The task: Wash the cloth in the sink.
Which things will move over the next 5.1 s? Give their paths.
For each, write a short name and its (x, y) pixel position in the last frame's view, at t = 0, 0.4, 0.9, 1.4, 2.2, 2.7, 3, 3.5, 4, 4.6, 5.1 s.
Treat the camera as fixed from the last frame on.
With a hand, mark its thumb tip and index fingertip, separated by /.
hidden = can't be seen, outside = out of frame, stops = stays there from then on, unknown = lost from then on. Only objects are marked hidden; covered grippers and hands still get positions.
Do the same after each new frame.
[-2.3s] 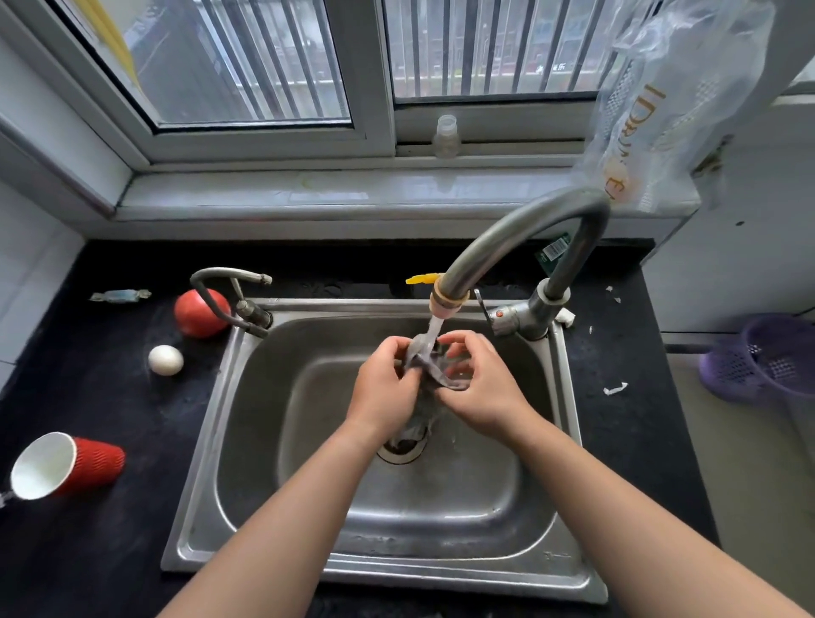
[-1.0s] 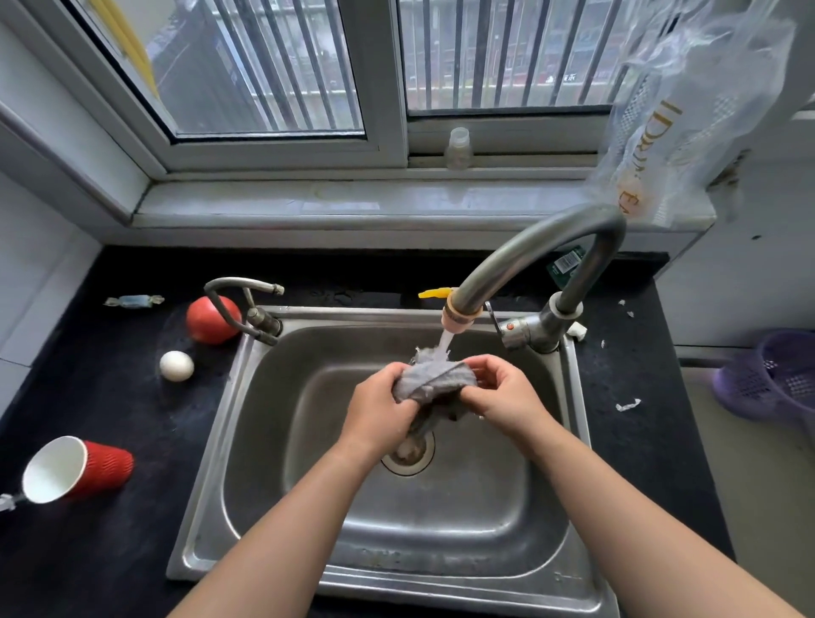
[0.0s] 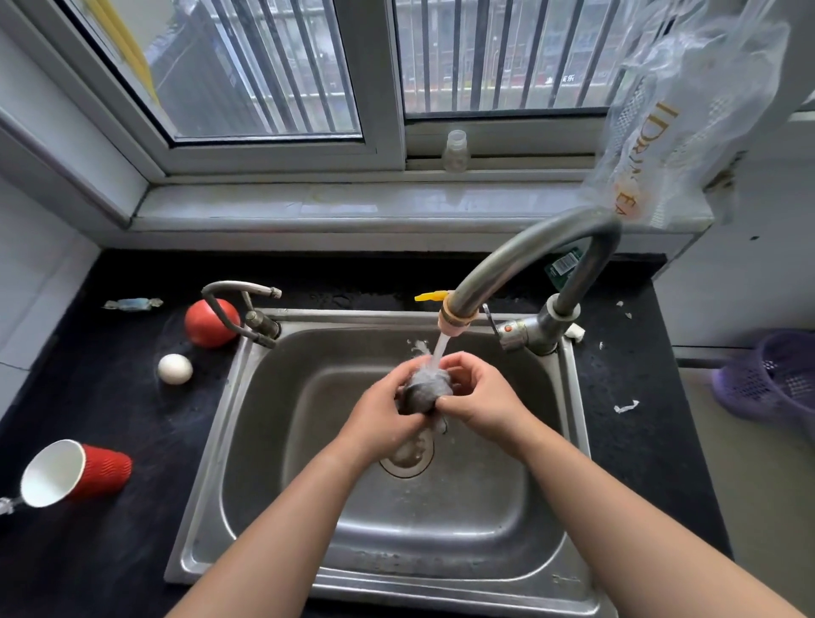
grey cloth: (425, 387) (419, 385) (426, 390) (427, 401) (432, 426) (430, 436) (447, 429) (450, 432) (462, 446) (438, 445) hidden
left hand: (433, 422)/(433, 367) (416, 407)/(424, 382) (421, 407)/(426, 382) (409, 419)/(411, 391) (406, 427)/(404, 419) (399, 387)/(427, 403) (420, 383)/(442, 396) (422, 379)/(452, 403) (441, 412)/(434, 427) (413, 388)/(414, 417) (453, 412)/(443, 433)
right hand: (435, 406)/(431, 376) (452, 358)/(460, 313) (464, 422)/(460, 354) (459, 422)/(460, 408) (446, 454)/(451, 428) (443, 463)/(436, 432) (448, 418)/(451, 382) (441, 379)/(443, 394) (452, 429)/(447, 430) (438, 388)/(436, 417) (444, 410)/(438, 421)

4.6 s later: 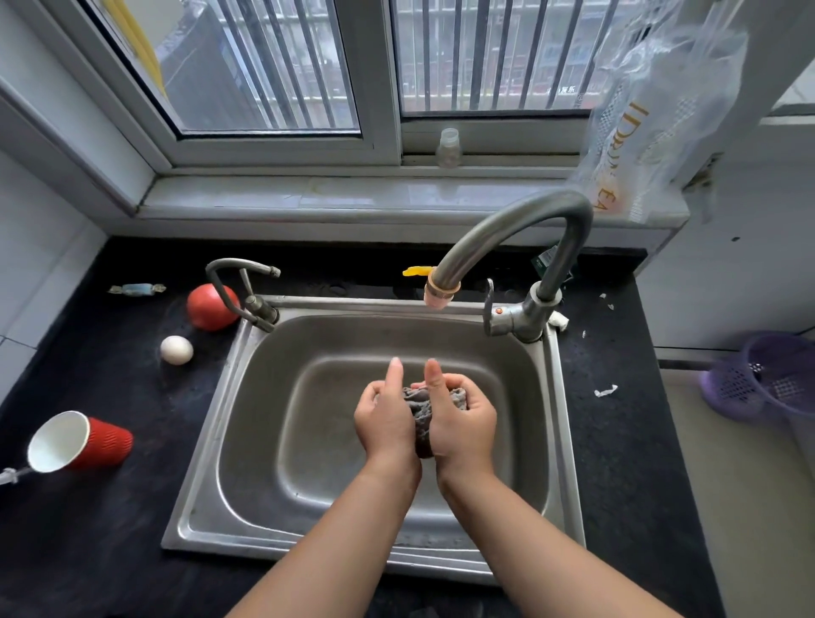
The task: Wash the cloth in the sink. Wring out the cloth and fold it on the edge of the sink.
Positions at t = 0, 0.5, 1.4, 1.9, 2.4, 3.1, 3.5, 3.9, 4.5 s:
grey cloth: (423, 414) hidden hidden hidden (477, 439) (414, 413) (410, 391) (442, 428) (544, 462)
left hand: (401, 364)/(402, 390) (437, 383)/(426, 396) (447, 388)/(437, 399) (481, 424)/(481, 439) (463, 407)/(458, 421) (406, 377)/(420, 353) (351, 343)/(364, 327) (315, 369)/(321, 382) (459, 451)/(432, 408)
right hand: (424, 360)/(421, 387) (431, 385)/(424, 394) (467, 374)/(439, 380) unknown

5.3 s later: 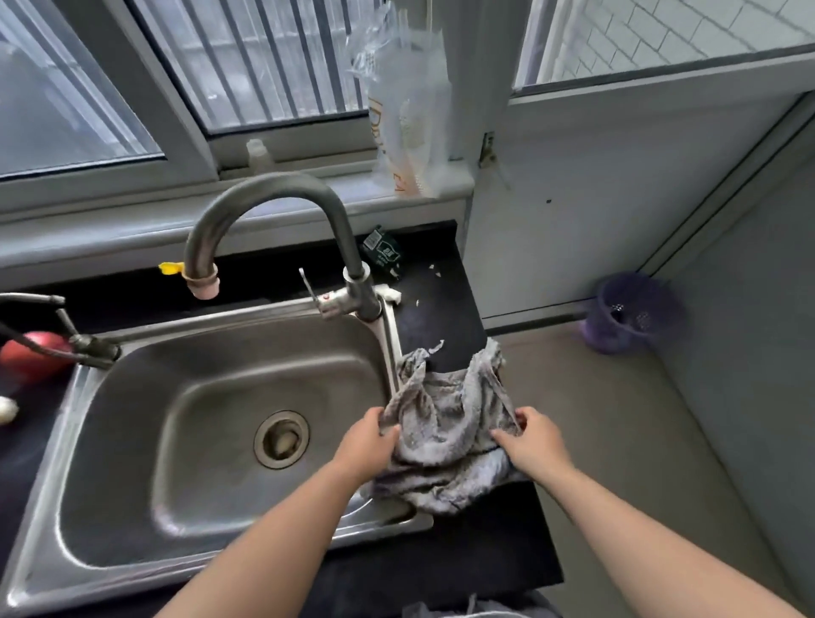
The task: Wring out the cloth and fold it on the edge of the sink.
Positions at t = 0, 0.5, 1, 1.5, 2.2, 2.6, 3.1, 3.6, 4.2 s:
grey cloth: (446, 431) (442, 397) (371, 386) (232, 442) (259, 467) (430, 416) (475, 439) (475, 430) (464, 423)
left hand: (397, 427)/(386, 420) (363, 364)/(347, 357) (273, 401)/(271, 405) (115, 458)/(121, 479) (226, 457)/(256, 440) (374, 411)/(385, 392) (429, 430)/(433, 413) (439, 429)/(435, 408) (451, 433)/(449, 400)
right hand: (492, 432)/(508, 422) (521, 337)/(523, 328) (472, 337)/(456, 309) (344, 359)/(348, 374) (310, 471)/(304, 400) (469, 416)/(484, 404) (505, 443)/(512, 426) (490, 404)/(496, 395) (484, 408)/(487, 390)

